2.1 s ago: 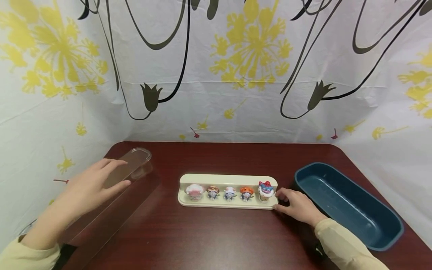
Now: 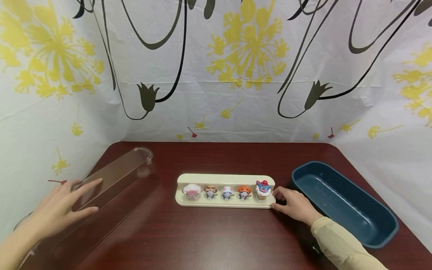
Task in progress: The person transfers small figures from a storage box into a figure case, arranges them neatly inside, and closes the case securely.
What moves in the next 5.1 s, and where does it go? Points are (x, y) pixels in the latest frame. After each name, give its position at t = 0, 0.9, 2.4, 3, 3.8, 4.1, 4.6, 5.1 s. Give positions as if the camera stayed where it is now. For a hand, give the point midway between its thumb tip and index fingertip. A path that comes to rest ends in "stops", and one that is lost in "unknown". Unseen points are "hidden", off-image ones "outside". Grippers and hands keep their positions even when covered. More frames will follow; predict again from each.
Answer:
clear plastic case cover: (93, 201) (121, 172) (197, 141) (219, 147) (230, 159) (231, 162) (231, 167) (231, 169)
left hand: (104, 195) (114, 166) (193, 137) (214, 143) (228, 154) (229, 157) (230, 160) (230, 163)

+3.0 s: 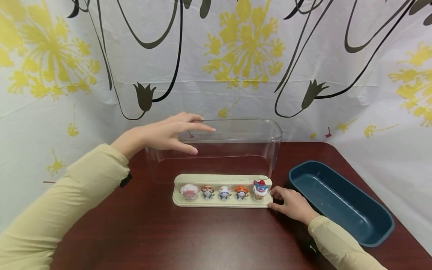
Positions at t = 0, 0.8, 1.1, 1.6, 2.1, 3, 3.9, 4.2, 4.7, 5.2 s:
clear plastic case cover: (215, 147) (226, 158) (227, 162) (227, 166) (227, 169) (226, 175) (226, 179) stops
left hand: (209, 143) (224, 154) (225, 156) (226, 159) (226, 163) (226, 169) (224, 175) stops

